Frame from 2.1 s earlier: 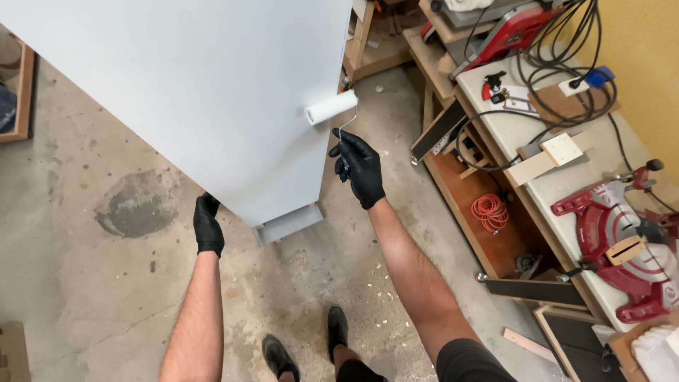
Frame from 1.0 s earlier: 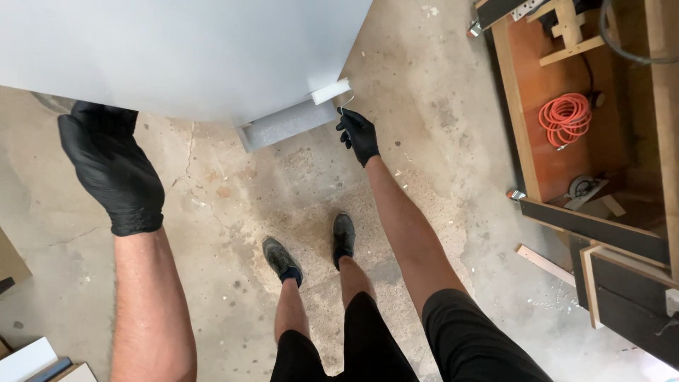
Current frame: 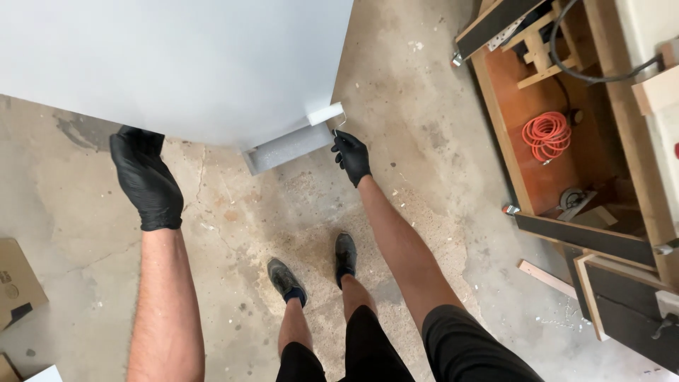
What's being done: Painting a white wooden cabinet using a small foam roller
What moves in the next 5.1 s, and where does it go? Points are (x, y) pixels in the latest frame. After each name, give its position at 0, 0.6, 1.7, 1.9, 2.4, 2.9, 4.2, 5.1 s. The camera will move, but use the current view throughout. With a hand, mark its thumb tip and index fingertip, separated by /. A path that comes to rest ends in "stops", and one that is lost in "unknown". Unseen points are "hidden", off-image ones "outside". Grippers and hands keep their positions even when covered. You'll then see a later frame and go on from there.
small white foam paint roller: (326, 114) (357, 33) hidden hidden hidden (300, 96) (291, 121) outside
left hand: (120, 136)/(135, 111) (126, 133)/(150, 114) (135, 127)/(158, 113) (141, 121)/(162, 106) (150, 137)/(168, 118) (137, 133)/(157, 113) (139, 124)/(157, 104) (170, 121)/(185, 106)
right hand: (336, 140)/(334, 130) (371, 94)/(369, 76) unknown

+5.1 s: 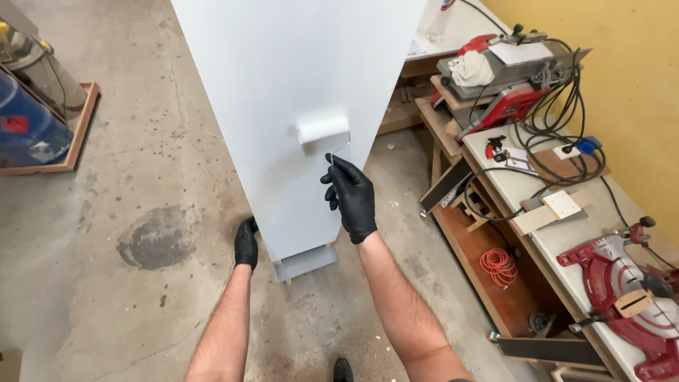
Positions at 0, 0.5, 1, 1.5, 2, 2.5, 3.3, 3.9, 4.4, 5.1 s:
small white foam paint roller: (324, 129) (329, 15) (304, 63) (302, 191) (294, 240) (293, 253) (288, 233) (288, 174) (275, 66) (258, 38)
right hand: (331, 168)/(331, 156) (336, 83)/(333, 68) (312, 118)/(310, 102) (306, 217)/(305, 208) (298, 257)/(299, 253) (298, 267)/(297, 264) (293, 253)/(293, 248) (293, 203)/(293, 194) (283, 119)/(284, 106) (269, 102)/(267, 86)

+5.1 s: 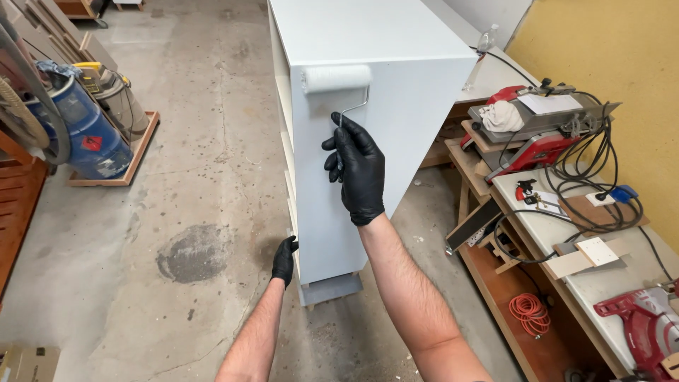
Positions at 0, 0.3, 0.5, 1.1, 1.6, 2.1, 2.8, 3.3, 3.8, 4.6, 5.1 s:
small white foam paint roller: (336, 79) (326, 154) (323, 192) (314, 262) (310, 276) (305, 279) (304, 261) (301, 212) (302, 120) (315, 73) (341, 60)
left hand: (288, 239)/(295, 234) (286, 242)/(295, 236) (286, 243)/(296, 235) (275, 346)/(283, 334) outside/(300, 380) outside/(295, 381) (283, 375)/(292, 364) (260, 359)/(273, 343) (258, 362)/(273, 343) (260, 361)/(275, 343) (255, 362)/(273, 342)
right hand: (339, 130)/(337, 116) (327, 189)/(326, 180) (324, 220)/(322, 211) (316, 277)/(316, 274) (312, 290)/(311, 287) (307, 290)/(307, 291) (308, 280)/(308, 274) (306, 240)/(306, 230) (306, 167)/(305, 151) (320, 129)/(318, 111) (341, 121)/(338, 101)

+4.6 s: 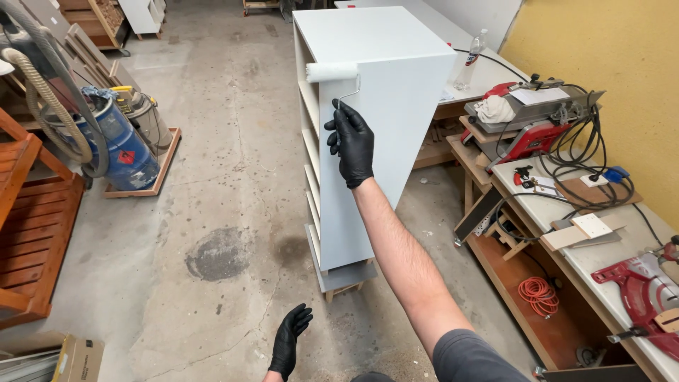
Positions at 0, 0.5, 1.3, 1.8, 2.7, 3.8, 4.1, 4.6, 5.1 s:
small white foam paint roller: (332, 72) (351, 61) (338, 172) (336, 243) (334, 272) (325, 228) (327, 194) (333, 110) (354, 78)
left hand: (292, 317)/(303, 305) (289, 316)/(302, 304) (304, 322)/(316, 311) (316, 331)/(325, 322) (328, 346)/(334, 340) (312, 335)/(322, 325) (305, 331)/(318, 323) (307, 326)/(322, 313) (314, 323)/(327, 310)
right hand: (337, 113)/(335, 100) (352, 105)/(349, 92) (343, 197)/(340, 189) (340, 258)/(339, 256) (338, 282)/(337, 284) (330, 245)/(327, 242) (331, 216)/(327, 211) (336, 142)/(332, 136) (359, 116)/(352, 108)

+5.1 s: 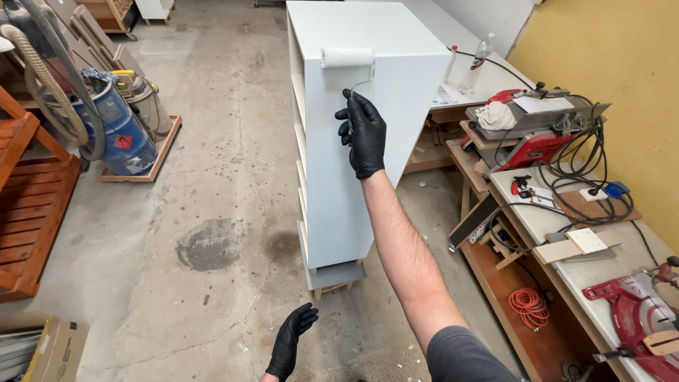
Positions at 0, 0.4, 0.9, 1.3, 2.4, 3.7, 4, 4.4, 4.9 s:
small white foam paint roller: (348, 57) (340, 131) (331, 225) (330, 255) (332, 250) (370, 69) (382, 62) (367, 142) (351, 222)
left hand: (294, 317)/(310, 304) (305, 316)/(319, 305) (309, 329)/(323, 325) (315, 341)/(323, 338) (319, 337)/(323, 335) (324, 309)/(330, 310) (326, 302)/(329, 318) (330, 307)/(338, 320) (328, 318)/(338, 326)
right hand: (351, 100)/(345, 91) (343, 162)/(337, 154) (335, 243)/(332, 239) (332, 268)/(330, 267) (336, 262)/(334, 264) (372, 104)/(366, 98) (385, 101)/(378, 94) (370, 169)/(365, 164) (355, 239)/(351, 236)

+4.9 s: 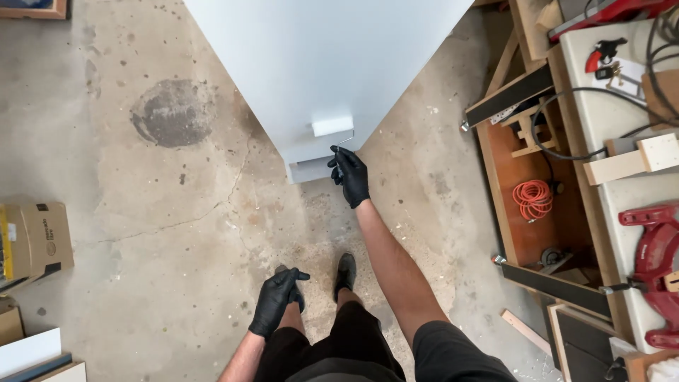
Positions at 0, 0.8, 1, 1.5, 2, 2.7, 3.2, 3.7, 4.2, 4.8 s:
small white foam paint roller: (333, 126) (327, 156) (329, 159) (333, 153) (334, 132) outside hidden (399, 36) (352, 135) (343, 156)
left hand: (295, 270)/(309, 277) (301, 266)/(311, 269) (303, 265)/(313, 268) (307, 268)/(318, 271) (307, 272)/(322, 275) (313, 263)/(326, 270) (319, 281)/(333, 288) (332, 283)/(345, 291) (330, 249)/(343, 253) (326, 238)/(337, 242)
right hand: (338, 153)/(333, 146) (330, 171)/(328, 169) (332, 173)/(330, 175) (335, 168)/(334, 167) (340, 157)/(336, 152) (395, 60)/(383, 41) outside (402, 94)/(389, 79) (356, 157)/(351, 153) (346, 171)/(344, 169)

